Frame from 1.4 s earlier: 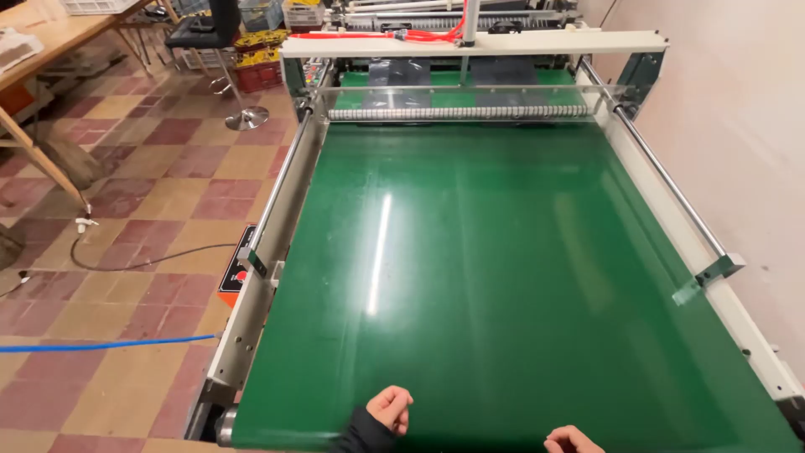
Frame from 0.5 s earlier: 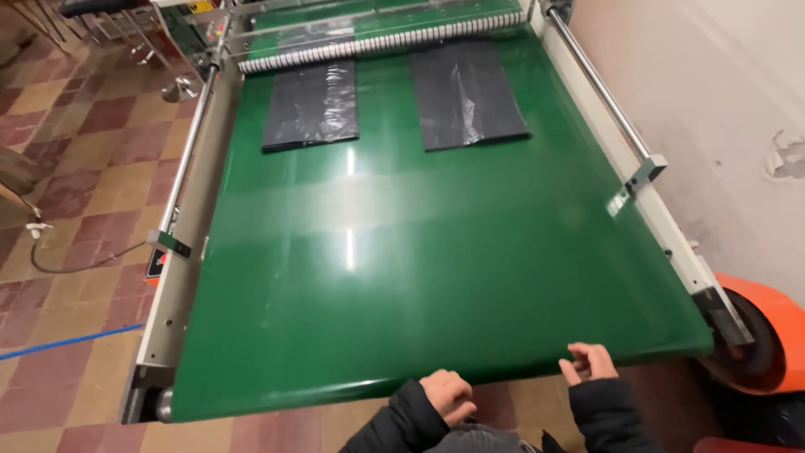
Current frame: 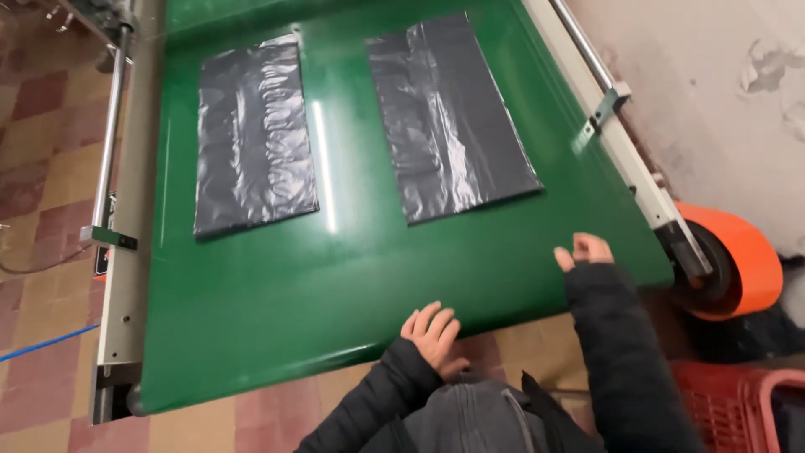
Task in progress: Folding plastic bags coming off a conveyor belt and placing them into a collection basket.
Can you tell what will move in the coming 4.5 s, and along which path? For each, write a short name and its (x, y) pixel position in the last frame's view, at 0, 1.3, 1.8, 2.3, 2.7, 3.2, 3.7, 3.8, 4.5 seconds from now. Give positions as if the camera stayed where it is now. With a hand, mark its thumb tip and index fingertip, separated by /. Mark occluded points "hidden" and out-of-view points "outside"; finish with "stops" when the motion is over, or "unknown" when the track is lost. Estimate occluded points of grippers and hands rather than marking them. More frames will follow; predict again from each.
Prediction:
black plastic bag: (450, 118) (460, 194) (461, 228) (465, 195) (463, 181) (442, 184) (455, 194) (486, 197) (464, 226)
left hand: (463, 362)/(458, 326) (417, 317)/(415, 309) (386, 171)/(396, 188) (398, 156)/(394, 154) (401, 145)/(388, 134) (401, 192)/(413, 193) (450, 205)/(431, 180) (465, 224)/(450, 194) (447, 294)/(442, 278)
right hand: (558, 253)/(579, 236) (558, 276)/(584, 240) (531, 151)/(505, 163) (486, 153)/(487, 144) (471, 138)/(462, 111) (497, 186)/(489, 176) (485, 216)/(480, 186) (432, 204)/(439, 193) (456, 298)/(450, 262)

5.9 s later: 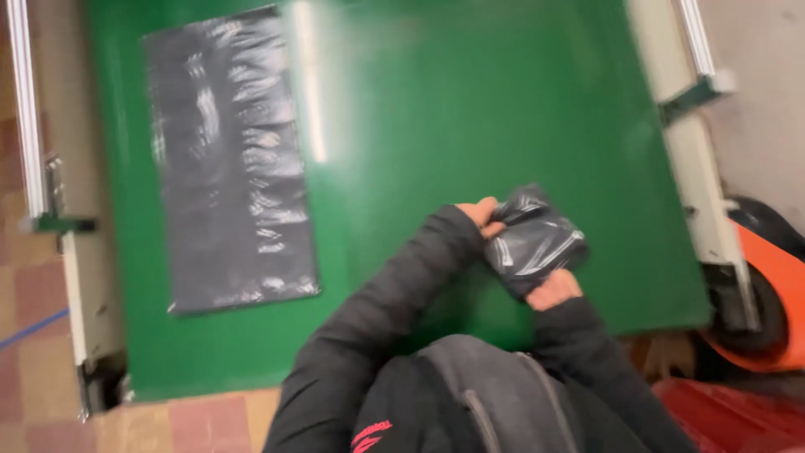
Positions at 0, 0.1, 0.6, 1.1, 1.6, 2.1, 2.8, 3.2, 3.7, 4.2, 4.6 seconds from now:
black plastic bag: (533, 242) (532, 238) (539, 222) (539, 222) (539, 222) (539, 222) (539, 222) (539, 222) (583, 251) outside outside
black plastic bag: (231, 161) (231, 161) (281, 128) (356, 206) (367, 208) (354, 235) (376, 232) (405, 256) (567, 221) outside outside
left hand: (502, 227)/(494, 216) (500, 229)/(486, 206) (292, 286)/(261, 243) (250, 259)/(253, 253) (266, 143)/(249, 132) (250, 222)/(254, 196) (319, 212)/(336, 244) (366, 253)/(364, 245) (557, 212)/(546, 179) (608, 329)/(631, 310) (447, 314)/(448, 299)
right hand: (530, 290)/(529, 278) (536, 303)/(540, 287) (316, 255)/(313, 242) (410, 227)/(409, 220) (380, 148)/(393, 125) (388, 257)/(374, 250) (364, 292)/(356, 270) (408, 261)/(453, 216) (586, 231)/(631, 207) (743, 446)/(763, 423) (718, 390)/(739, 367)

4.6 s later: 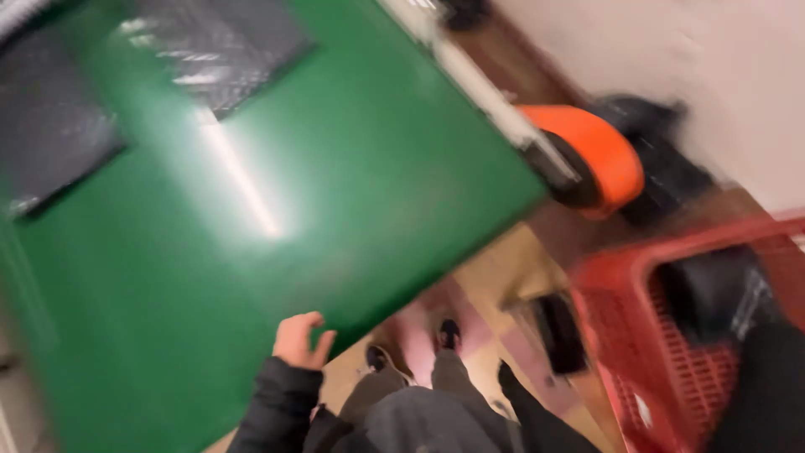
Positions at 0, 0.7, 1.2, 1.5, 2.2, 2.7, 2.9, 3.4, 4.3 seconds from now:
black plastic bag: (714, 292) (686, 302) (667, 308) hidden hidden hidden hidden hidden hidden
black plastic bag: (224, 44) (298, 168) (292, 207) (262, 234) (292, 176) (265, 190) (269, 200) (275, 213) (329, 217)
left hand: (330, 331)/(319, 318) (351, 356)/(328, 324) (342, 338)/(334, 321) (275, 338)/(278, 321) (220, 169)/(219, 171) (218, 236)/(249, 210) (242, 249)/(256, 234) (313, 267)/(279, 232) (311, 238)/(302, 236)
right hand: (554, 261)/(553, 235) (409, 193)/(426, 171) (451, 219)/(466, 188) (463, 223)/(436, 203) (315, 129)/(310, 104) (360, 179)/(348, 173) (374, 193)/(359, 185) (332, 189)/(324, 159) (405, 208)/(404, 203)

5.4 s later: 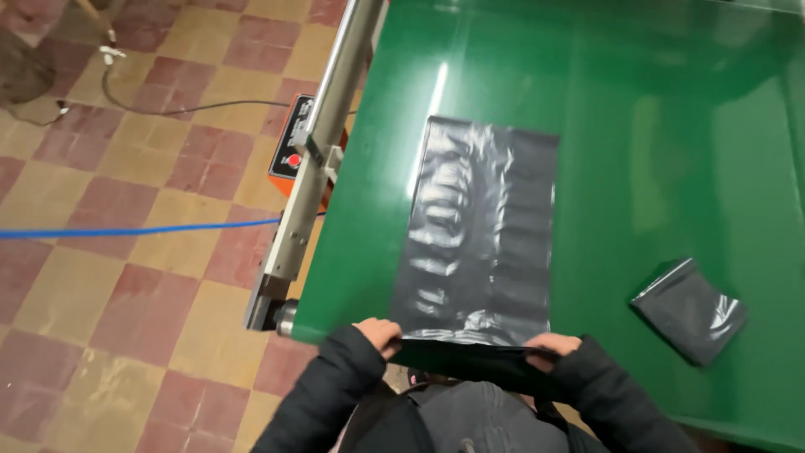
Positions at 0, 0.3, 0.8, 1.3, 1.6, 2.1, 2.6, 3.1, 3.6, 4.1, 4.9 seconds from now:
black plastic bag: (689, 311) (689, 311) (689, 311) (689, 311) (689, 311) (689, 311) (689, 311) (679, 308) (728, 326) outside outside
black plastic bag: (478, 239) (496, 205) (497, 186) (490, 215) (496, 225) (497, 245) (573, 278) (715, 304) (785, 336) outside outside
left hand: (392, 341)/(396, 329) (453, 170)/(447, 161) (454, 120)/(443, 105) (435, 190)/(442, 188) (444, 246)/(432, 229) (469, 277)/(471, 269) (533, 267)/(530, 255) (659, 277)/(641, 265) (672, 289)/(690, 280) outside (737, 434)/(758, 430)
right hand: (527, 355)/(525, 343) (561, 209)/(560, 197) (542, 142)/(555, 128) (552, 249)/(545, 236) (546, 265)/(540, 251) (492, 291)/(482, 279) (562, 301)/(589, 292) (700, 300)/(740, 298) (725, 330)/outside outside outside

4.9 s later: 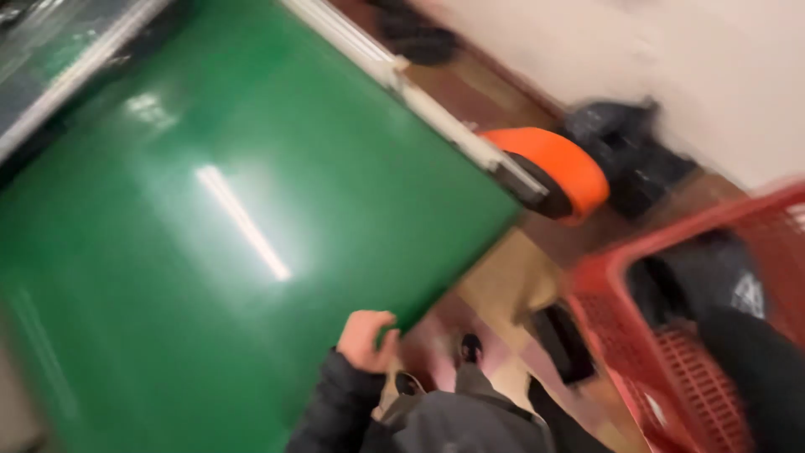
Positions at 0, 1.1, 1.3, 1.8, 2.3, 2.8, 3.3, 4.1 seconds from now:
black plastic bag: (709, 274) (562, 372) (535, 391) (535, 391) hidden hidden hidden hidden
black plastic bag: hidden outside outside (142, 290) (89, 339) (184, 279) (222, 247) (217, 297)
left hand: (393, 330)/(390, 320) outside/(267, 442) (310, 436)/(294, 403) (321, 364)/(292, 331) (276, 355)/(268, 353) (202, 275)/(204, 273) (207, 243)/(182, 244) (252, 346)/(229, 328)
right hand: (585, 294)/(584, 282) (399, 291)/(414, 273) (399, 268)/(417, 247) (391, 233)/(405, 214) (349, 264)/(345, 225) (309, 211)/(310, 205) (291, 187)/(292, 168) (330, 265)/(318, 262)

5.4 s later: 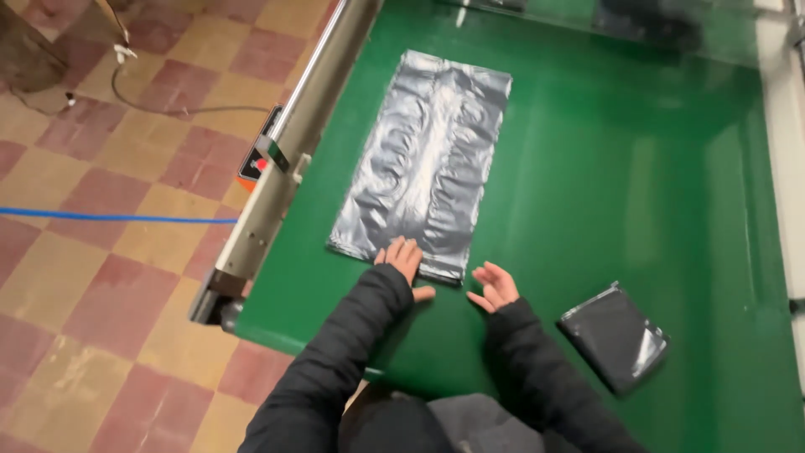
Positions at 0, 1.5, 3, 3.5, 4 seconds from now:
black plastic bag: (614, 337) (614, 337) (614, 337) (614, 337) (632, 347)
black plastic bag: (424, 166) (485, 231) (483, 275) (487, 276) (605, 329)
left hand: (434, 292)/(417, 246) (447, 149)/(439, 145) (465, 246)/(458, 272) (474, 252)/(469, 241) (616, 319)/(600, 304)
right hand: (486, 288)/(488, 264) (538, 176)/(545, 166) (470, 310)/(462, 304) (492, 302)/(498, 300) (626, 363)/(669, 353)

